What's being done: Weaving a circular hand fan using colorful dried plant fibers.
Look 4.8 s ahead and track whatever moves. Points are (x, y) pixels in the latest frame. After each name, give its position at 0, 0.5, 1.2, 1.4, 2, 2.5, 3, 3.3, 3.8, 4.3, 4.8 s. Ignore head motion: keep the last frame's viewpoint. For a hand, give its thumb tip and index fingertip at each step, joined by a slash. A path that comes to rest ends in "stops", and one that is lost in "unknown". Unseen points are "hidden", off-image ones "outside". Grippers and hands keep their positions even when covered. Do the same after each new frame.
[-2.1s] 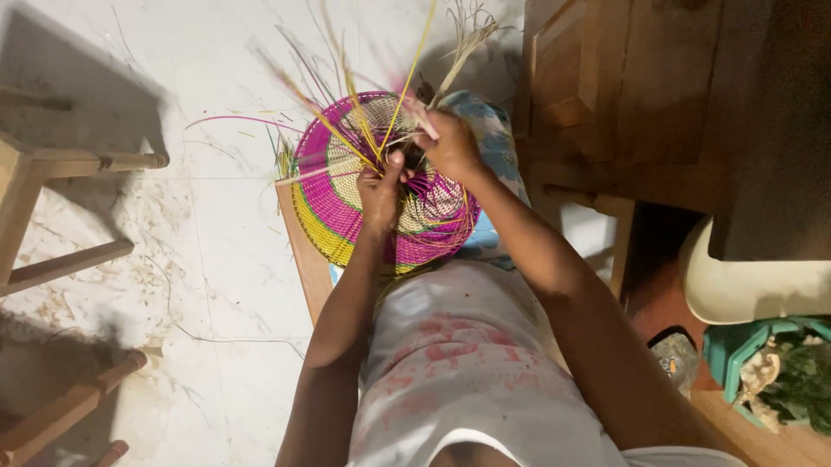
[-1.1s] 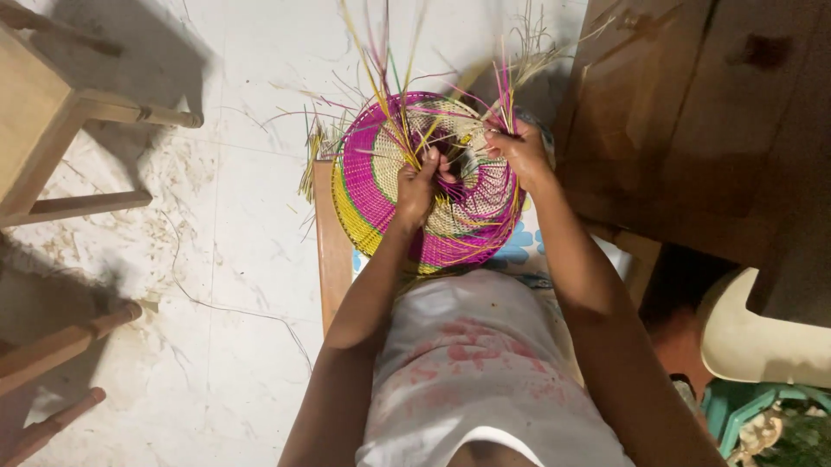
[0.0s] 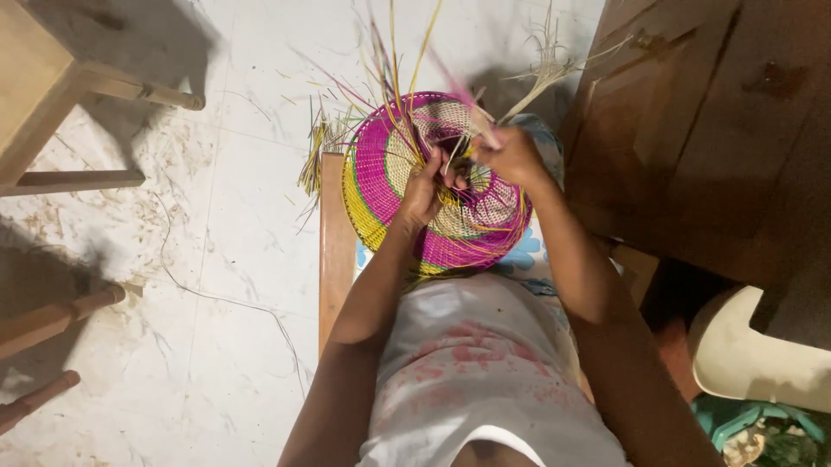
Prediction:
round woven fan with loose colored fibers: (438, 183) (441, 182) (435, 181) (435, 182) (434, 178) (433, 180) (433, 168) (454, 128) (513, 185) (495, 183) (413, 181)
left hand: (435, 147)/(449, 161) (431, 147)/(448, 143) (431, 149)/(442, 147) (441, 144)/(447, 143) (386, 136)/(409, 128) (399, 117)/(412, 119) (420, 139)/(375, 13) (398, 159)/(403, 152) (520, 195)/(505, 189) (478, 186)/(483, 188) (408, 165)/(407, 164)
right hand: (471, 156)/(474, 147) (587, 135)/(603, 136) (367, 290)/(335, 242) (424, 275)/(442, 258) (345, 242)/(370, 155) (432, 188)/(465, 140) (489, 140)/(485, 166) (544, 143)/(517, 154) (512, 187)/(518, 173) (482, 205)/(491, 199) (500, 262)/(502, 264)

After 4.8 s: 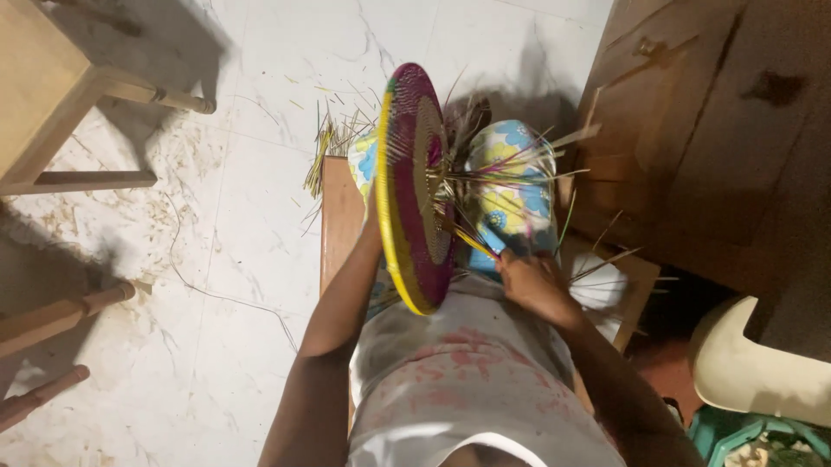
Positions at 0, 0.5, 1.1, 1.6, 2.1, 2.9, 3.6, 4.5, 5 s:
round woven fan with loose colored fibers: (415, 188) (423, 176) (138, 172) (457, 177) (457, 196) (455, 200) stops
left hand: (410, 173)/(410, 172) (286, 106)/(272, 133) (56, 269)/(80, 264) (434, 251)/(450, 240) (478, 239)/(479, 198) (433, 182)/(433, 176) (476, 206)/(467, 191) (461, 202)/(465, 198) (471, 204)/(465, 199)
right hand: (500, 270)/(503, 272) (506, 269)/(502, 275) (556, 215)/(547, 211) (580, 173)/(572, 165) (553, 191)/(557, 172) (527, 196)/(553, 171) (469, 120)/(486, 120) (459, 201)/(459, 188) (498, 228)/(503, 225)

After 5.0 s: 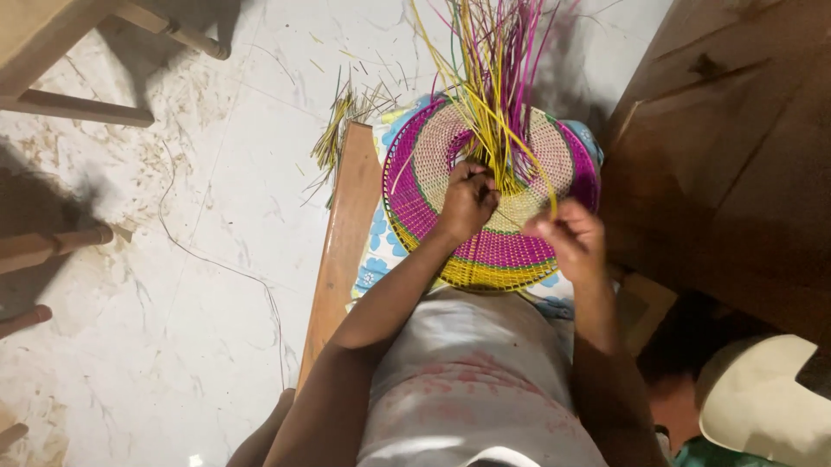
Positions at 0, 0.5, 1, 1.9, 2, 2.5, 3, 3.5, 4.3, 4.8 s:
right hand: (536, 223)/(540, 221) (495, 214)/(497, 207) (514, 197)/(516, 189) (493, 199)/(498, 191) (498, 205)/(501, 201) (520, 197)/(525, 184) (496, 218)/(501, 211) (515, 186)/(509, 176) (506, 200)/(507, 192) (553, 190)/(564, 184)

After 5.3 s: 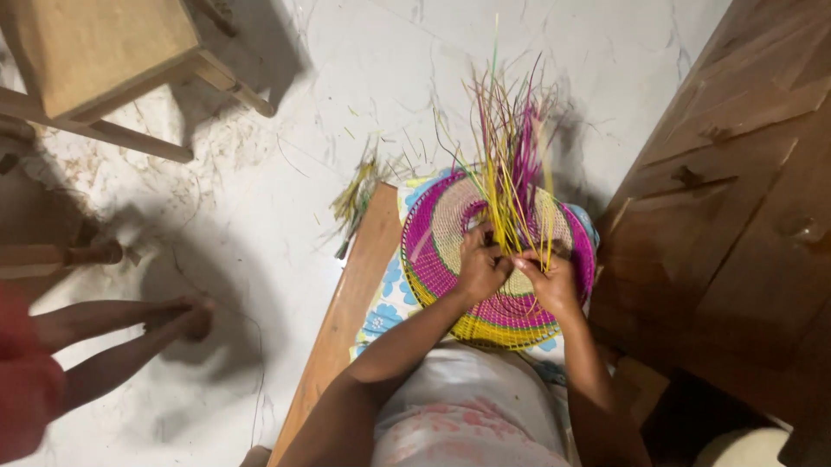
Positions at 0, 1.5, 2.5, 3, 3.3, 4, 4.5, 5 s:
left hand: (510, 260)/(512, 252) (521, 255)/(520, 250) (523, 256)/(516, 252) (527, 262)/(523, 255) (525, 255)/(517, 252) (536, 282)/(522, 253) (525, 275)/(522, 266) (533, 274)/(524, 262)
right hand: (514, 261)/(517, 253) (511, 259)/(519, 247) (553, 253)/(558, 241) (537, 287)/(550, 284) (544, 257)/(551, 253) (517, 301)/(521, 311) (520, 270)/(525, 257) (575, 341)/(580, 346)

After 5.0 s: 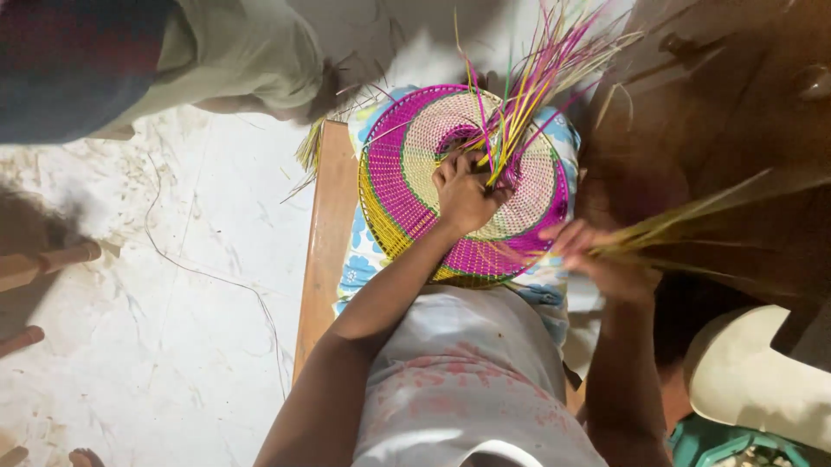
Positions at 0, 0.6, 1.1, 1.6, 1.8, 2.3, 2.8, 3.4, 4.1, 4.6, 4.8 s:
left hand: (509, 195)/(499, 184) (503, 192)/(494, 187) (506, 198)/(503, 197) (516, 196)/(492, 183) (512, 193)/(499, 185) (508, 191)/(494, 188) (511, 188)/(498, 181) (524, 187)/(499, 173) (513, 179)/(496, 177) (517, 173)/(499, 174) (516, 170)/(500, 170)
right hand: (557, 261)/(564, 266) (508, 197)/(504, 183) (513, 187)/(516, 189) (517, 216)/(522, 204) (611, 203)/(602, 206) (508, 205)/(510, 196) (545, 179)/(545, 175) (518, 214)/(522, 209) (523, 193)/(529, 191) (531, 170)/(526, 160) (530, 172)/(524, 161)

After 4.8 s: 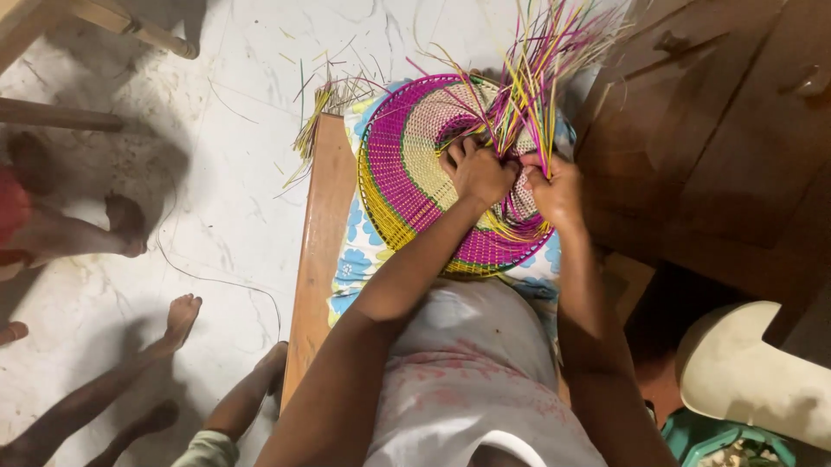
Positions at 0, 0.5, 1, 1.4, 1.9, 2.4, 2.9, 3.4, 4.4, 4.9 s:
left hand: (513, 166)/(497, 165) (506, 180)/(499, 168) (481, 146)/(476, 141) (479, 139)/(475, 145) (488, 136)/(497, 146) (483, 132)/(493, 144) (499, 153)/(500, 150) (480, 129)/(492, 151) (518, 170)/(519, 139) (486, 131)/(494, 159)
right hand: (527, 168)/(521, 157) (521, 171)/(515, 163) (563, 141)/(564, 145) (520, 148)/(526, 145) (506, 156)/(507, 149) (537, 130)/(545, 129) (534, 133)/(536, 133) (509, 154)/(504, 148) (499, 145)/(501, 141) (506, 150)/(513, 147)

